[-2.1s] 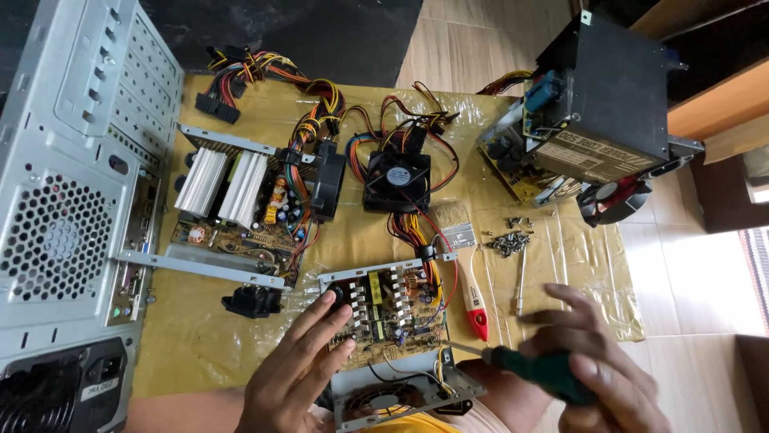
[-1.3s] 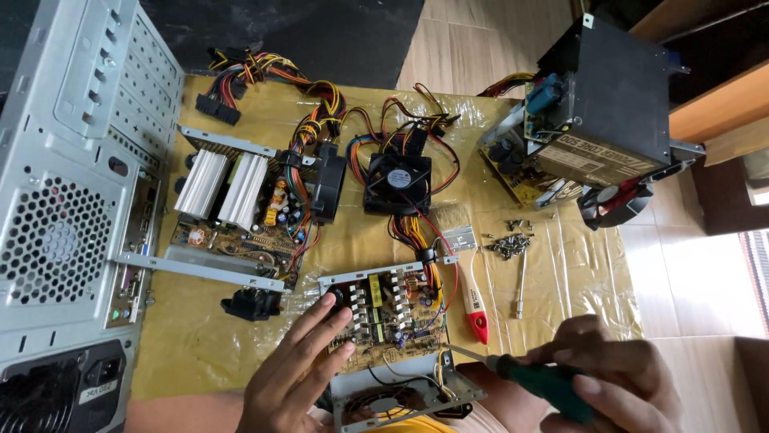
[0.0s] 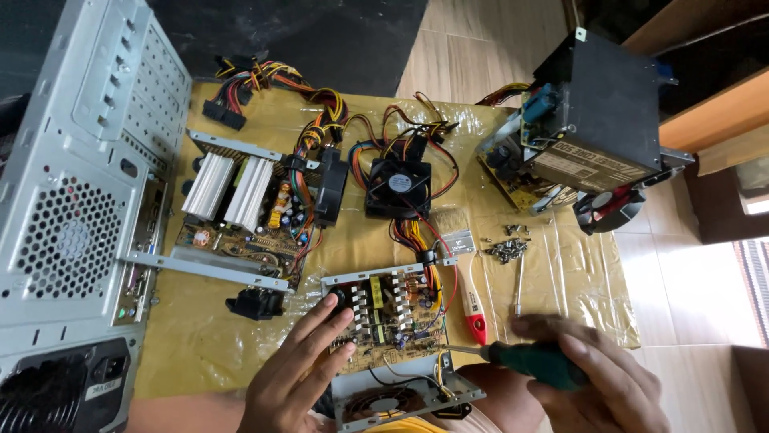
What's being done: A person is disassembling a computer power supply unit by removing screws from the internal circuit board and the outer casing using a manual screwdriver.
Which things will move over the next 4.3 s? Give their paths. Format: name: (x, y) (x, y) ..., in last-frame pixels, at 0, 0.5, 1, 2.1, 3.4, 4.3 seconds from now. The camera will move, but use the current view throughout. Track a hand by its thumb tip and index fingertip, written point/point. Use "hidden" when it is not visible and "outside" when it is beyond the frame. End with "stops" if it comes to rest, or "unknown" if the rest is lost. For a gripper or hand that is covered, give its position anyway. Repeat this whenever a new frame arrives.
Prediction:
green-handled screwdriver: (524, 360) (520, 367) (515, 364) (524, 370) (502, 362) (527, 355)
left hand: outside/(358, 344) outside/(359, 342) outside/(358, 342) outside/(360, 339) (350, 420)/(357, 334) outside/(359, 341)
right hand: (531, 390)/(563, 329) (560, 359)/(509, 336) (543, 413)/(563, 354) (511, 399)/(566, 353) (479, 387)/(508, 372) (527, 397)/(570, 343)

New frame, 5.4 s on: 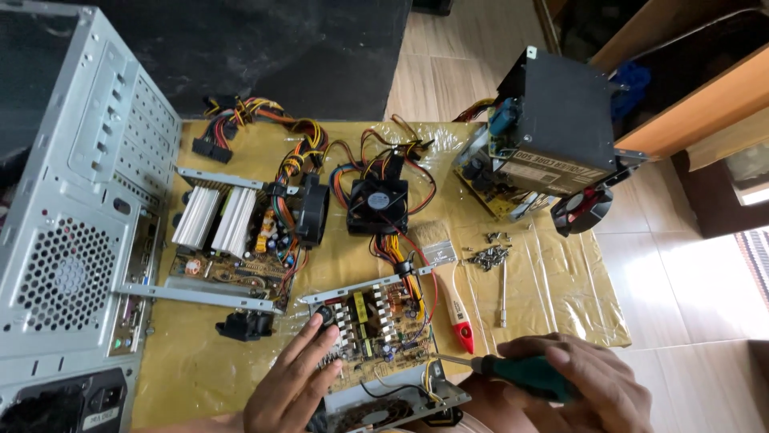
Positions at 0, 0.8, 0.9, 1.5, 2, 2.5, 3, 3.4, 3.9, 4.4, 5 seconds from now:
green-handled screwdriver: (511, 370) (487, 374) (488, 378) (489, 369) (493, 340) (608, 268) (601, 260) (605, 267) (598, 272) (605, 275) (631, 285)
left hand: outside/(342, 364) (342, 429)/(348, 358) (343, 430)/(347, 359) outside/(339, 370) outside/(347, 350) (345, 432)/(335, 344) (323, 426)/(312, 348) (284, 383)/(285, 348) (268, 388)/(272, 355) (369, 381)/(382, 354) (516, 272)/(500, 291)
right hand: (504, 388)/(546, 334) (461, 378)/(516, 341) (455, 390)/(510, 352) (453, 375)/(507, 336) (479, 372)/(498, 291) (655, 262)/(665, 240) (615, 253)/(668, 240) (608, 260)/(664, 247) (602, 269)/(659, 251) (608, 275)/(661, 252) (622, 284)/(671, 260)

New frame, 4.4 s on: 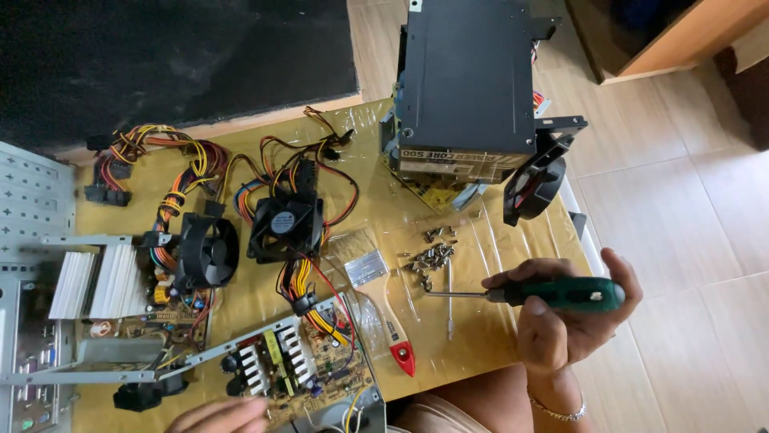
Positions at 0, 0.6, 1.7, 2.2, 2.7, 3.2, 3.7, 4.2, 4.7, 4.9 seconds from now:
green-handled screwdriver: (535, 293) (559, 311) (571, 320) (584, 327) stops
left hand: outside/(299, 403) (445, 289)/(422, 318) (417, 273)/(424, 312) (418, 289)/(430, 320) (415, 238)/(411, 267) (423, 227)/(418, 256) (403, 218)/(402, 256) (374, 216)/(378, 218) (423, 258)/(409, 263) (442, 251)/(428, 281)
right hand: (539, 294)/(602, 260) (548, 311)/(610, 275) (567, 320)/(630, 288) (580, 325)/(650, 300) (584, 321)/(657, 303) (575, 319)/(644, 300) stops

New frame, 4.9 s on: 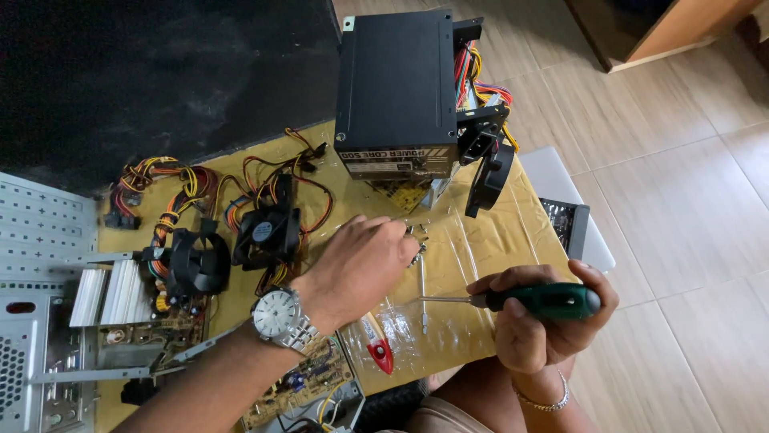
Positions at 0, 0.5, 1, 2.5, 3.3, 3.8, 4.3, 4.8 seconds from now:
green-handled screwdriver: (521, 301) (522, 300) (528, 293) outside outside (385, 343) (297, 378) (289, 320)
small metal screw: hidden hidden (379, 344) outside outside (283, 336) (208, 350) hidden
left hand: (404, 245)/(388, 272) (412, 262)/(398, 279) (373, 343)/(382, 352) outside outside outside/(227, 416) outside/(251, 394) outside/(254, 392)
right hand: (516, 298)/(572, 272) (515, 299)/(571, 272) (532, 289)/(593, 261) outside outside/(520, 394) (378, 343)/(445, 303) (299, 381)/(325, 356) (289, 326)/(276, 282)

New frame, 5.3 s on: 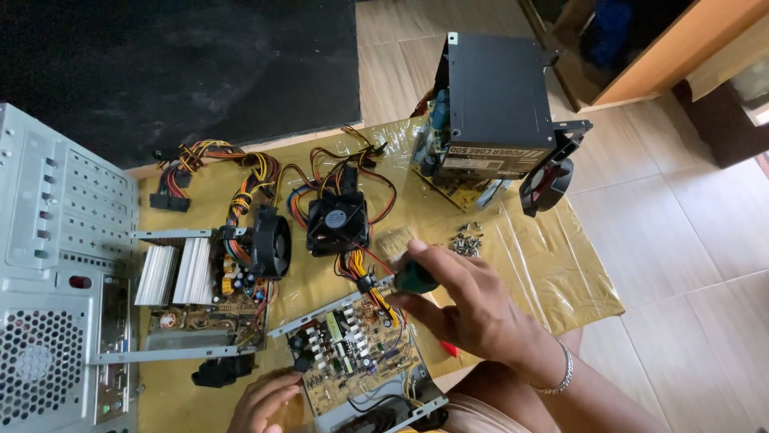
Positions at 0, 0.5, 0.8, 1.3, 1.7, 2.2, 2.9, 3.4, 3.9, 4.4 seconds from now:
green-handled screwdriver: (411, 280) (389, 278) (414, 279) (422, 281) (425, 279) (425, 282) (416, 264) (423, 270) (426, 276) (420, 283)
left hand: (279, 418)/(298, 384) (300, 404)/(294, 379) (311, 406)/(293, 373) (310, 403)/(294, 372) (312, 400)/(295, 369) (313, 400)/(296, 372) (313, 398)/(296, 372) (312, 395)/(298, 369) (311, 394)/(298, 368) (313, 402)/(296, 372)
right hand: (395, 298)/(416, 244) (374, 314)/(359, 265) (414, 310)/(383, 267) (424, 308)/(391, 265) (437, 300)/(391, 270) (433, 311)/(386, 283) (400, 315)/(386, 271) (416, 314)/(393, 263) (411, 302)/(395, 250) (409, 316)/(389, 274)

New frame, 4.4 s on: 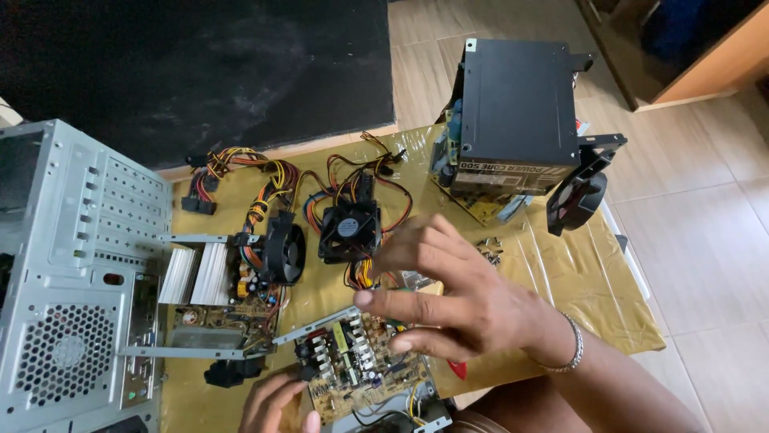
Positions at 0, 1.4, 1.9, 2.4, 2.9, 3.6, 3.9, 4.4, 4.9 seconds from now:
green-handled screwdriver: (398, 315) (419, 308) (398, 296) (405, 267) (404, 262) (394, 279) (387, 283) (401, 283) (404, 303)
left hand: (317, 408)/(304, 377) (317, 405)/(306, 379) (320, 406)/(307, 380) (322, 401)/(307, 382) (330, 391)/(310, 382) (334, 388)/(315, 381) (333, 389)/(315, 381) (334, 386)/(320, 382) (337, 390)/(318, 388)
right hand: (384, 349)/(363, 306) (371, 351)/(407, 296) (378, 322)/(363, 307) (388, 309)/(367, 267) (379, 310)/(370, 256) (368, 319)/(356, 270) (363, 316)/(352, 282) (373, 298)/(371, 268) (381, 320)/(370, 288)

